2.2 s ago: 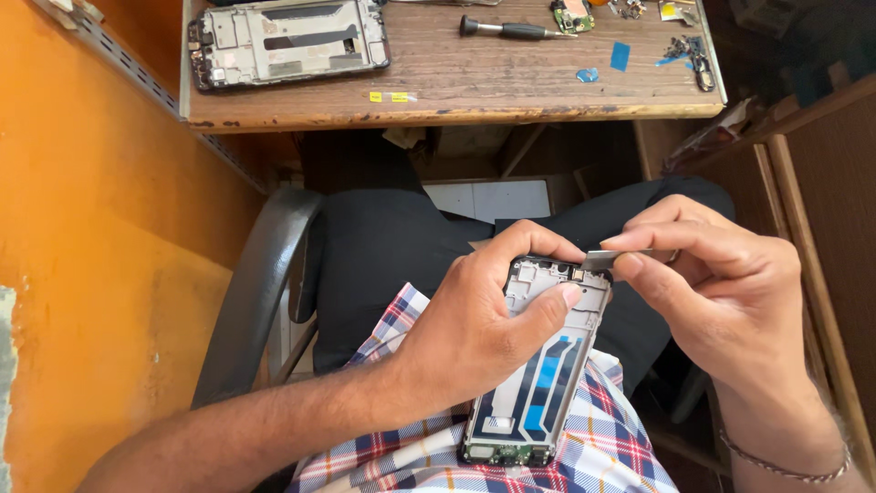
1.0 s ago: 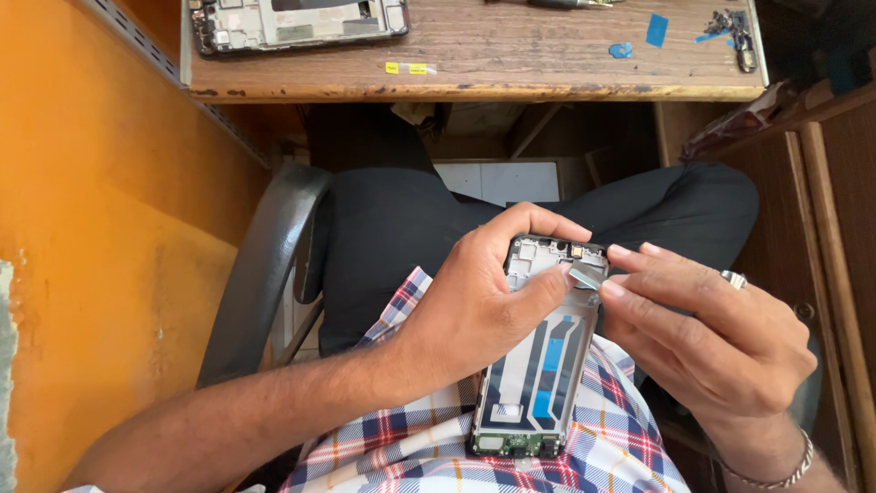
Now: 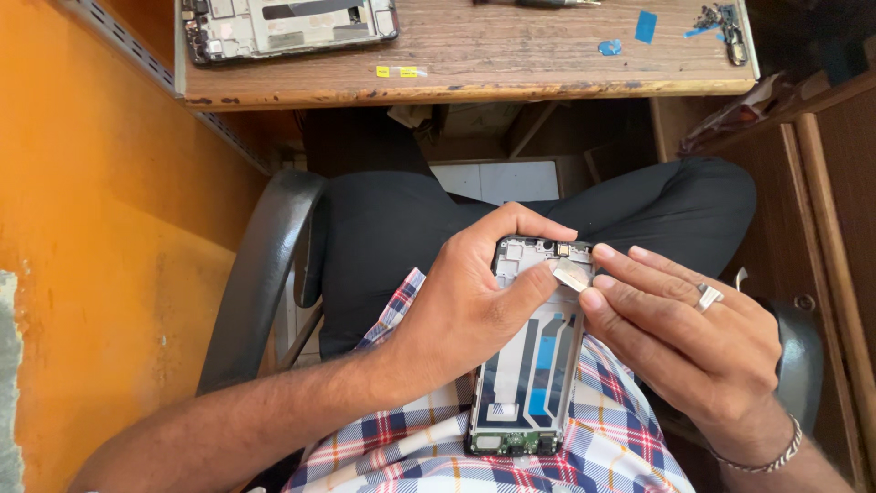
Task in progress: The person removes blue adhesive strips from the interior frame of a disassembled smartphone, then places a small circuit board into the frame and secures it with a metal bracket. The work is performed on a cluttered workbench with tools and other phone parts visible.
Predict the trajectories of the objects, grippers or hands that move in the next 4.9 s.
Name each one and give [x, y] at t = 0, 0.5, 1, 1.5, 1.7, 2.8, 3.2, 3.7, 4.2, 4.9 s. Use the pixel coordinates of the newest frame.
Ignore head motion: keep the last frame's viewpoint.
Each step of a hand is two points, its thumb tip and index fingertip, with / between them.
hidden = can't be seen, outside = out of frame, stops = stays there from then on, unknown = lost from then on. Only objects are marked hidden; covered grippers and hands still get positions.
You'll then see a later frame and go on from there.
smartphone frame with blue strips: [530, 346] [532, 357] [544, 349] [549, 351] [551, 355] [556, 366] [555, 366] [540, 365] [527, 361] [526, 375]
thin metal blade: [571, 275] [618, 287] [641, 272] [658, 250] [665, 241] [654, 259] hidden hidden hidden [701, 257]
small earpiece speaker: [563, 249] [561, 257] [562, 253] [558, 259] [558, 259] [577, 265] [579, 263] [566, 265] [552, 267] [553, 281]
left hand: [549, 272]/[565, 242] [554, 274]/[557, 250] [561, 270]/[555, 250] [544, 267]/[553, 254] [540, 269]/[549, 254] [569, 287]/[568, 269] [563, 291]/[576, 246] [547, 300]/[558, 248] [530, 299]/[557, 258] [546, 302]/[562, 270]
right hand: [578, 319]/[583, 289] [622, 294]/[648, 288] [646, 280]/[676, 265] [676, 271]/[689, 255] [681, 260]/[696, 245] [663, 237]/[654, 235] [589, 296]/[599, 248] [584, 277]/[588, 246] [649, 249]/[628, 238] [681, 262]/[706, 254]

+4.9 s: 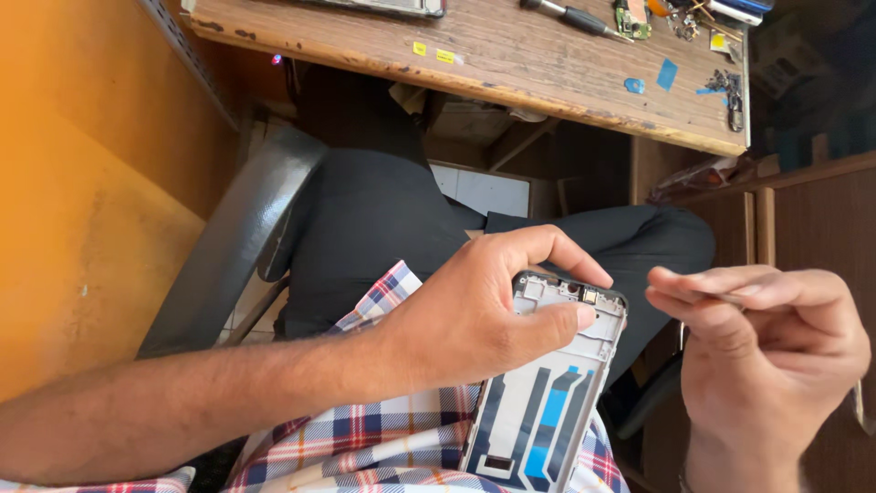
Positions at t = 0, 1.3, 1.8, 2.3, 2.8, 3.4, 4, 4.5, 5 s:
smartphone frame with blue strips: [546, 388] [543, 397] [542, 397] [543, 400] [544, 398] [539, 402] [538, 404] stops
thin metal blade: [725, 299] [596, 329] [597, 332] [594, 334] [592, 337] [590, 331] [588, 340] stops
small earpiece speaker: [590, 296] [584, 304] [586, 306] [586, 311] [589, 310] [586, 311] [583, 312] stops
left hand: [585, 316]/[595, 287] [571, 328]/[586, 299] [569, 330]/[585, 301] [574, 336]/[587, 306] [573, 334]/[588, 304] [568, 325]/[620, 291] [567, 328]/[607, 288] [561, 334]/[605, 291] [559, 335]/[606, 311]
right hand: [705, 299]/[731, 296] [605, 339]/[621, 323] [609, 344]/[625, 324] [609, 355]/[616, 329] [594, 376]/[599, 345] [594, 375]/[599, 334] [605, 387]/[598, 345] [598, 373]/[603, 338] [596, 379]/[599, 345]

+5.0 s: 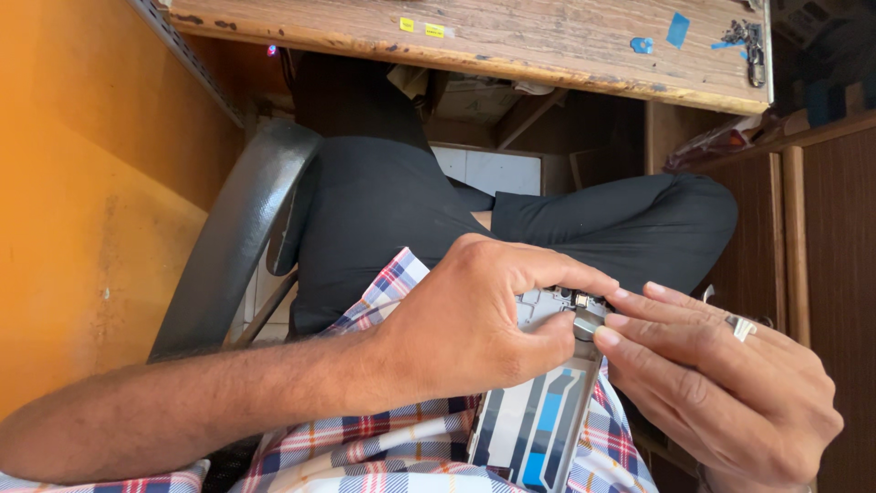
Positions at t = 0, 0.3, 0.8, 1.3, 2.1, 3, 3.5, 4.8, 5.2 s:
thin metal blade: [587, 327] [588, 317] [589, 321] [590, 327] [594, 326] [623, 289] hidden [546, 403] [546, 404]
small earpiece speaker: [582, 300] [581, 299] [582, 299] hidden hidden hidden hidden [655, 299] [641, 307]
left hand: [560, 318]/[609, 292] [558, 320]/[612, 291] [559, 319]/[610, 289] [566, 322]/[615, 297] [569, 323]/[612, 303] [591, 305]/[604, 291] [593, 299]/[599, 289] [550, 290]/[604, 244] [554, 300]/[604, 245]
right hand: [601, 363]/[603, 327] [609, 326]/[619, 302] [597, 350]/[608, 321] [601, 380]/[597, 334] [606, 379]/[596, 340] [640, 302]/[653, 294] [639, 355]/[649, 353] [662, 300]/[687, 289] [642, 313]/[665, 298]

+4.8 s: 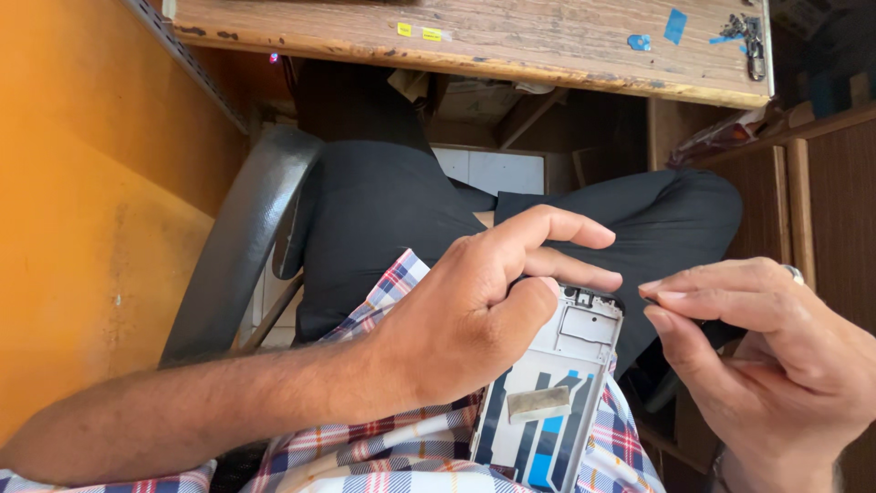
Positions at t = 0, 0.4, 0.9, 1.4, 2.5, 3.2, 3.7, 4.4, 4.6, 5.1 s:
smartphone frame with blue strips: [545, 394] [545, 394] [540, 395] [534, 397] [521, 400] [521, 400] [531, 394] [552, 396] stops
thin metal blade: [538, 404] [538, 405] [534, 406] [531, 408] [517, 411] [517, 410] [525, 403] [551, 406] stops
small earpiece speaker: [649, 297] [635, 305] [616, 305] [592, 303] [593, 299] [589, 299] [593, 301] stops
left hand: [540, 290]/[595, 243] [545, 300]/[595, 244] [545, 301]/[591, 247] [543, 308]/[590, 251] [534, 309]/[586, 241] [532, 306]/[583, 240] [533, 298]/[587, 237] [558, 303]/[598, 209] [574, 307]/[595, 214] [579, 313]/[600, 213]
right hand: [656, 298]/[680, 287] [636, 311]/[658, 295] [622, 310]/[642, 285] [602, 316]/[623, 283] [608, 313]/[620, 287] [605, 311]/[619, 287] [599, 320]/[603, 287] [587, 338]/[597, 278] [588, 343]/[612, 282] [602, 328]/[621, 282]

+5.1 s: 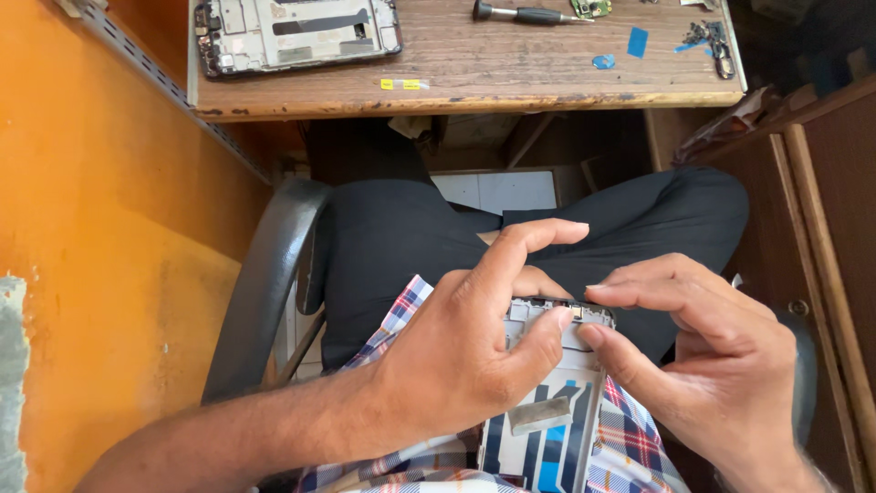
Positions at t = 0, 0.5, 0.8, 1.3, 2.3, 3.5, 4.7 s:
thin metal blade: [541, 415] [541, 416] [542, 417] [546, 417] hidden [573, 353] [569, 352]
left hand: [556, 326]/[567, 228] [559, 329]/[570, 228] [556, 327]/[573, 234] [563, 315]/[577, 235] [543, 321]/[567, 233] [549, 317]/[578, 304] [559, 312]/[581, 299]
right hand: [591, 335]/[602, 289] [589, 332]/[601, 294] [588, 327]/[604, 299] [595, 323]/[603, 295] [541, 477]/[533, 422] [596, 394]/[606, 367] [598, 396]/[599, 375]

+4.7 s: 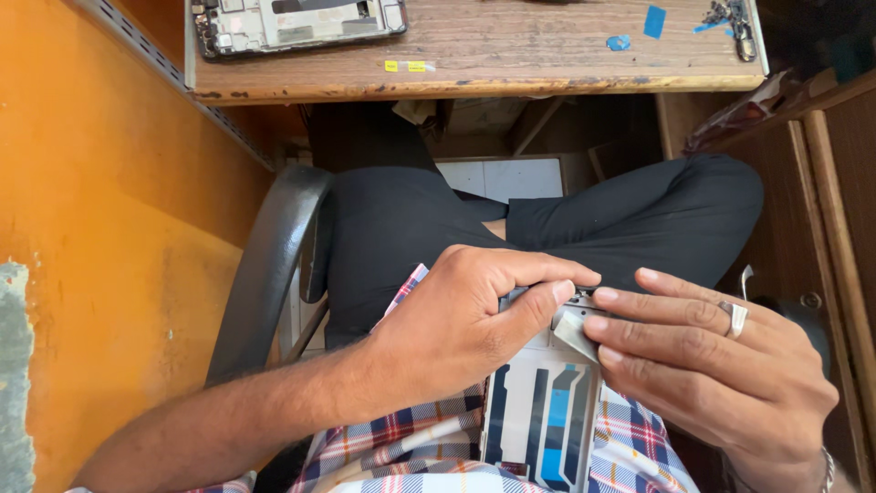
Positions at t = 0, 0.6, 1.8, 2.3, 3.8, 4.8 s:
smartphone frame with blue strips: [545, 394] [547, 397] [546, 397] [544, 396] [524, 400] [527, 399]
left hand: [567, 291]/[590, 279] [563, 295]/[591, 283] [550, 298]/[586, 278] [550, 298]/[584, 269] [528, 305]/[566, 252] [538, 312]/[568, 245]
right hand: [605, 377]/[606, 356] [650, 306]/[663, 297] [586, 323]/[593, 284] [596, 318]/[607, 267] [589, 308]/[603, 286] [593, 307]/[597, 283]

